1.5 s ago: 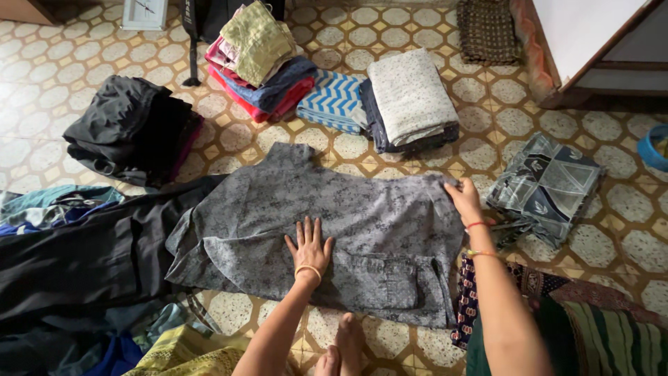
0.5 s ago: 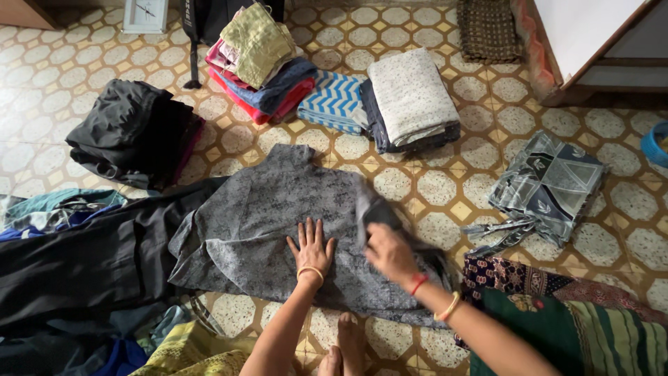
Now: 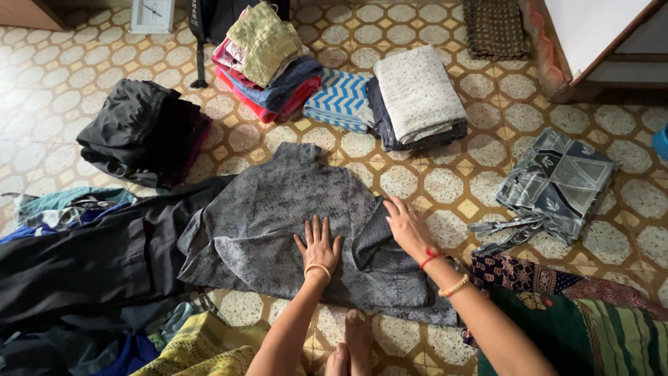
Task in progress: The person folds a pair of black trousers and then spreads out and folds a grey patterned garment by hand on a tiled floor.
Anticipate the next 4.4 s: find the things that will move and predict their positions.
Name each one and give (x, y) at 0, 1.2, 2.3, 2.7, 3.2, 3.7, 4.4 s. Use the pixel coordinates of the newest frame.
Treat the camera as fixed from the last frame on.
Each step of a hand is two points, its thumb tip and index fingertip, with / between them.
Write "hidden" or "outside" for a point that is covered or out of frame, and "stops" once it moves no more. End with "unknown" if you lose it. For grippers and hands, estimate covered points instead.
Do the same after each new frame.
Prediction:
grey patterned shirt: (313, 238) (317, 236) (326, 237) (326, 238) (330, 237) (329, 235) (324, 236)
left hand: (338, 238)/(323, 217) (367, 210)/(372, 212) (339, 214)/(338, 203) (303, 221)/(287, 206) (306, 222)/(289, 206) (307, 221)/(289, 206) (293, 203)/(278, 187)
right hand: (388, 216)/(386, 202) (405, 205)/(399, 201) (455, 202)/(454, 209) (457, 221)/(467, 219) (364, 235)/(371, 212) (461, 206)/(484, 196) (447, 190)/(460, 178)

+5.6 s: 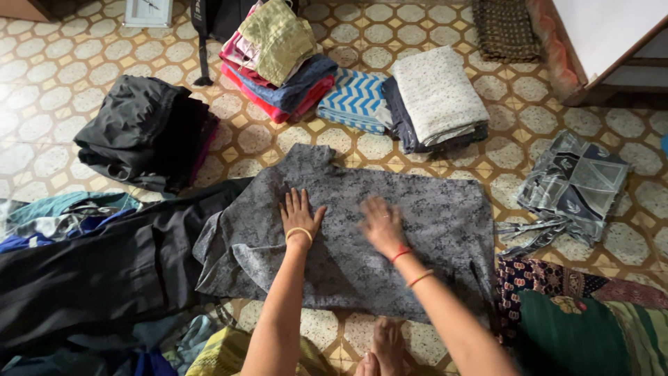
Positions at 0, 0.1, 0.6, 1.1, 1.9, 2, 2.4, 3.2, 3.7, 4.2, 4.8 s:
grey patterned shirt: (347, 238) (348, 238) (347, 238) (353, 232) (352, 233) (352, 233) (353, 233) (352, 234) (354, 240) (358, 261) (357, 258)
right hand: (360, 224)/(366, 203) (391, 210)/(403, 189) (400, 214)/(417, 196) (415, 221)/(434, 203) (416, 223)/(435, 205) (416, 222)/(435, 205) (416, 222)/(434, 205) (439, 191)/(441, 169) (454, 195)/(457, 186) (463, 262)/(462, 258) (425, 254)/(437, 250)

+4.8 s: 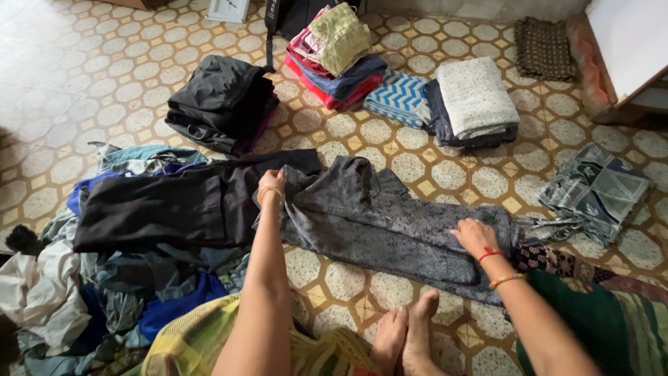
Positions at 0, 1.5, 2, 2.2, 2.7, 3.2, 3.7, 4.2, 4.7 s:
left hand: (283, 169)/(279, 173) (347, 163)/(342, 165) (350, 161)/(346, 160) (342, 174)/(341, 177) (344, 181)/(342, 183) (338, 191)/(333, 188) (342, 189)/(345, 185) (330, 221)/(327, 217) (293, 185)/(282, 193)
right hand: (450, 230)/(461, 228) (453, 225)/(460, 234) (448, 220)/(456, 223) (427, 204)/(434, 204) (371, 180)/(366, 181) (446, 153)/(444, 149) (493, 149)/(487, 151) (446, 239)/(454, 234) (496, 211)/(504, 214)

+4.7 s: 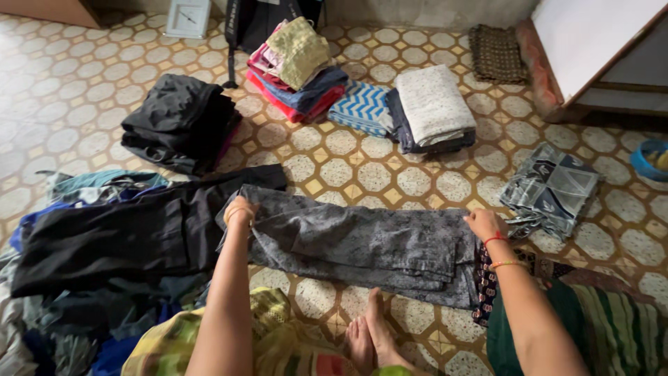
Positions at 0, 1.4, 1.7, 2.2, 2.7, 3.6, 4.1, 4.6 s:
left hand: (260, 204)/(250, 213) (265, 182)/(257, 169) (335, 220)/(332, 200) (335, 225)/(330, 203) (335, 224)/(330, 203) (336, 224)/(331, 202) (323, 202)/(330, 192) (285, 192)/(275, 195)
right hand: (461, 217)/(468, 218) (452, 211)/(470, 204) (391, 222)/(400, 205) (442, 220)/(443, 215) (459, 240)/(460, 225) (452, 243)/(462, 233) (454, 212)/(471, 194) (406, 237)/(419, 234)

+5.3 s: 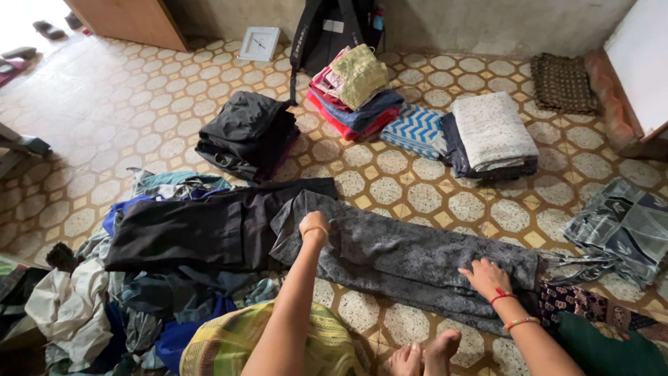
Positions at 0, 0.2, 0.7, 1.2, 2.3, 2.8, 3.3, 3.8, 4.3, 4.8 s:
grey patterned shirt: (402, 259) (400, 260) (399, 260) (398, 256) (396, 256) (395, 254) (390, 257) (389, 255) (387, 253) (394, 256)
left hand: (325, 223)/(321, 223) (322, 219)/(319, 220) (322, 211)/(324, 210) (339, 222)/(335, 213) (351, 232)/(347, 217) (349, 229)/(347, 228) (350, 236)/(347, 239) (363, 241)/(360, 244) stops
right hand: (457, 268)/(475, 267) (457, 268)/(474, 268) (455, 268)/(473, 268) (503, 245)/(513, 263) (487, 262)/(519, 263) (492, 255)/(529, 268) (489, 254)/(495, 264) (485, 247)/(496, 248) (479, 256)/(489, 259) (494, 253)/(502, 250)

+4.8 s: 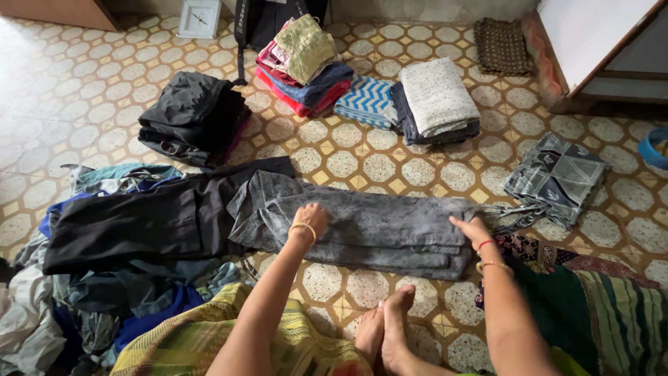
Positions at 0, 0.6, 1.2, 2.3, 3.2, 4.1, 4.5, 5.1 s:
grey patterned shirt: (353, 227) (357, 224) (326, 221) (320, 217) (319, 217) (318, 219) (317, 221) (321, 216)
left hand: (323, 218)/(320, 216) (330, 209)/(315, 198) (343, 206)/(339, 214) (345, 202)/(342, 190) (338, 204)/(335, 200) (335, 214)/(329, 212) (326, 210)/(322, 215) (315, 213)/(315, 214)
right hand: (444, 214)/(452, 211) (441, 198)/(457, 202) (383, 191)/(390, 185) (367, 222)/(362, 213) (360, 223)/(360, 218) (392, 199)/(389, 196) (386, 210)/(402, 212) (377, 216)/(387, 215)

